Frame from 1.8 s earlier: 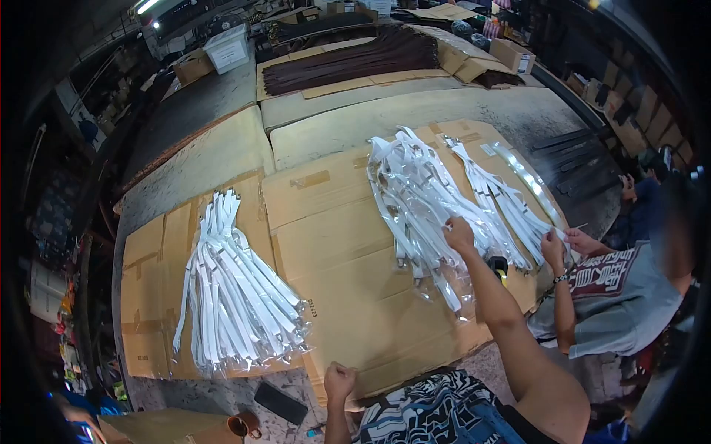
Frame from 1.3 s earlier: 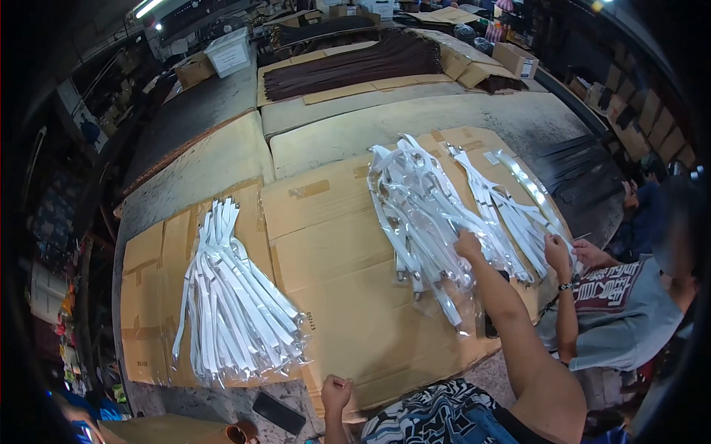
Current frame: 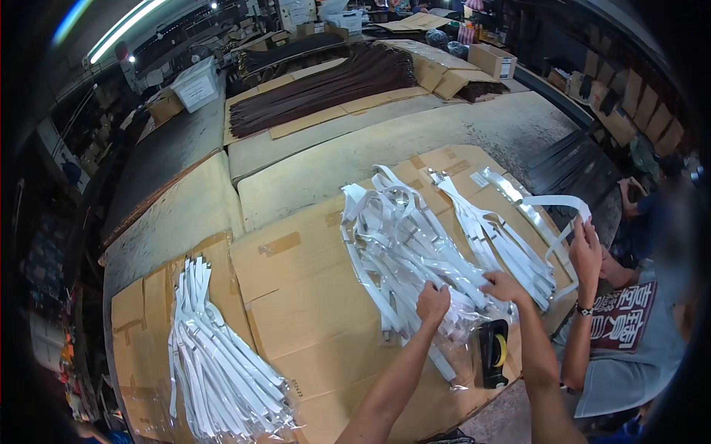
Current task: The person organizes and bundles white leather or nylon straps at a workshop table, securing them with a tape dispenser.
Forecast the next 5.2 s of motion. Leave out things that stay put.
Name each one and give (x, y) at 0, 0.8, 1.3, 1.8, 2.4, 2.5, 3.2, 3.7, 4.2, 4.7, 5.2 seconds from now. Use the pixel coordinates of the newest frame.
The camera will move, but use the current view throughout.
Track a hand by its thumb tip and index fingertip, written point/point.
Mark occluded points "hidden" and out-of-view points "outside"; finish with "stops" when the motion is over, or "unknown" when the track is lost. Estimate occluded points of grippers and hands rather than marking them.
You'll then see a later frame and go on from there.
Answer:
white Y-shaped suspender strap in clear plastic: hidden (338, 315) (330, 316) (319, 315) (320, 305) (318, 308) (318, 308) hidden hidden hidden hidden
left hand: (443, 287)/(435, 289) (402, 397)/(406, 395) (334, 435)/(315, 436) (330, 443)/(330, 436) (328, 435)/(310, 424) outside/(332, 437) outside (541, 438)/(538, 433) (650, 344)/(648, 341) (633, 287)/(629, 291) (645, 200)/(643, 202)
right hand: (482, 290)/(481, 283) (331, 433)/(334, 427) (406, 414)/(414, 396) (407, 400)/(409, 384) (426, 418)/(430, 409) (443, 429)/(448, 423) outside outside (607, 385)/(602, 392) (651, 312)/(646, 319) (647, 237)/(645, 242)

